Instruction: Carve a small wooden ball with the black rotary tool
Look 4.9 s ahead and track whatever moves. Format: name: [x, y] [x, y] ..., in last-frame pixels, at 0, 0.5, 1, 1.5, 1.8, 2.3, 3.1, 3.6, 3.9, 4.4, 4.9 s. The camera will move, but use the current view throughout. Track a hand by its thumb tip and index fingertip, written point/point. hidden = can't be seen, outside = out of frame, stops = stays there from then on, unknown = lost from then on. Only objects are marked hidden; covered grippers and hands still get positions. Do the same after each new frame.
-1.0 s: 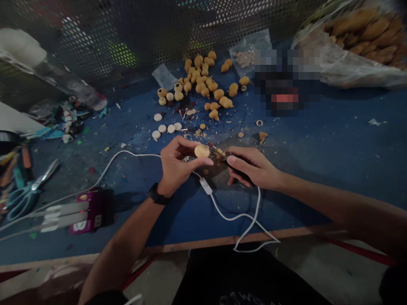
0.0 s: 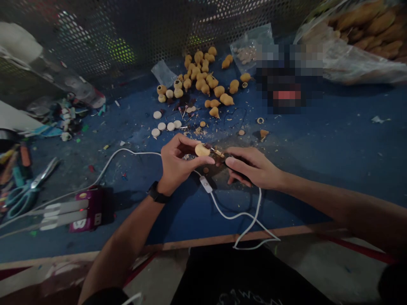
left hand: [218, 162]/[197, 147] [216, 163]/[196, 147] [216, 162]/[198, 147] [215, 160]/[201, 146] [214, 160]/[201, 146] [213, 159]/[203, 145] [212, 153]/[206, 141] [212, 155]/[205, 142] [212, 154]/[206, 140] [209, 149]/[204, 136] [211, 151]/[205, 138]
right hand: [222, 159]/[230, 171] [224, 159]/[235, 171] [225, 157]/[233, 170] [225, 158]/[234, 171] [224, 158]/[232, 172] [224, 159]/[235, 172] [225, 157]/[229, 169] [225, 158]/[230, 170] [227, 156]/[224, 167] [228, 152]/[227, 164] [226, 155]/[229, 168]

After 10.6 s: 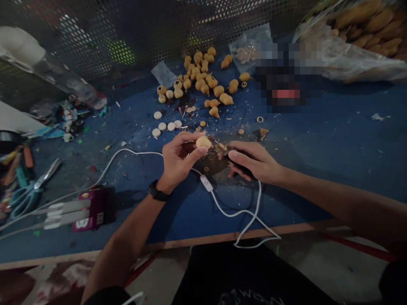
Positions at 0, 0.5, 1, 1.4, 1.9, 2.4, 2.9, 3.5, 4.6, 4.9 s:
small pale wooden ball: [203, 143] [205, 144] [206, 144] [205, 144] [205, 144] [205, 144] [206, 146] [204, 149] [205, 148] [196, 136]
left hand: [208, 150]/[204, 137] [209, 151]/[206, 139] [211, 152]/[201, 138] [209, 151]/[200, 137] [209, 152]/[197, 136] [210, 152]/[196, 136] [213, 154]/[208, 139] [216, 162]/[200, 146] [215, 159]/[202, 143] [201, 136]/[196, 128]
right hand: [226, 153]/[230, 166] [225, 155]/[230, 168] [228, 149]/[224, 161] [227, 152]/[224, 164] [226, 154]/[228, 166] [226, 154]/[231, 166] [225, 156]/[231, 166] [224, 160]/[231, 169] [228, 152]/[235, 164] [230, 169]/[218, 173]

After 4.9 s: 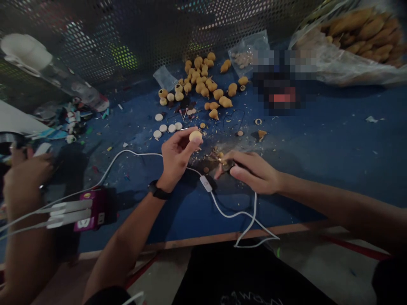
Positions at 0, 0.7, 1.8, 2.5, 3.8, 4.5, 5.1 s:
small pale wooden ball: [196, 137] [198, 142] [199, 152] [197, 154] [195, 150] [193, 142] [196, 138]
black rotary tool with white cord: [237, 168] [224, 194] [237, 156] [236, 156] [236, 158] [223, 200] [227, 187]
left hand: [201, 138]/[197, 130] [196, 142]/[197, 137] [208, 147]/[208, 152] [208, 150]/[204, 156] [203, 142]/[203, 149] [201, 140]/[192, 129] [196, 136]/[194, 135]
right hand: [229, 169]/[218, 173] [217, 206]/[208, 190] [225, 160]/[223, 150] [226, 161]/[225, 150] [226, 162]/[225, 151] [215, 209]/[208, 193] [218, 199]/[209, 184]

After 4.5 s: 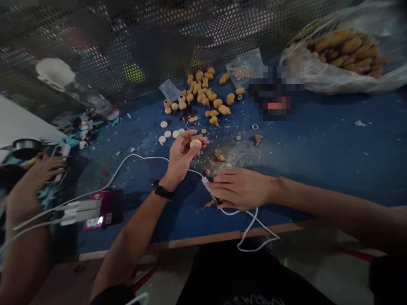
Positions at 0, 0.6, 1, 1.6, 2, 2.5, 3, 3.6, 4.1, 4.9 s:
small pale wooden ball: [196, 145] [198, 142] [202, 145] [206, 153] [206, 155] [209, 158] [207, 154] [210, 157] stops
black rotary tool with white cord: [224, 198] [227, 186] [236, 155] [245, 154] [244, 152] [244, 154] [244, 153] [240, 160] stops
left hand: [203, 143]/[195, 134] [199, 140]/[196, 139] [210, 152]/[202, 140] [212, 159]/[209, 152] [214, 162]/[208, 149] [215, 164]/[213, 150] [207, 157]/[208, 149] [215, 162]/[212, 150] [219, 164]/[214, 153] [219, 164]/[214, 152]
right hand: [217, 207]/[210, 192] [219, 197]/[211, 183] [225, 160]/[223, 148] [235, 158]/[233, 147] [234, 157]/[230, 147] [235, 157]/[230, 147] [236, 157]/[230, 147] [233, 164]/[228, 153] stops

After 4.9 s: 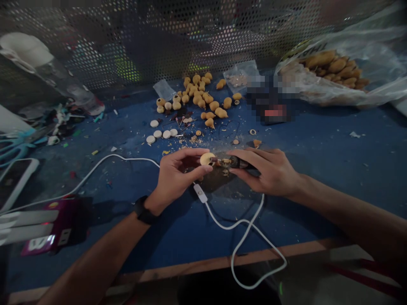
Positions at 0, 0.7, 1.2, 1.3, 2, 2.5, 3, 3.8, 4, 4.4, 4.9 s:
left hand: [216, 168]/[210, 154] [216, 167]/[204, 154] [218, 169]/[202, 156] [218, 168]/[202, 156] [214, 169]/[204, 153] [219, 174]/[205, 157] [222, 175]/[206, 158] [220, 176]/[203, 158] [220, 176]/[200, 160] [219, 173]/[206, 158] [217, 171]/[209, 155]

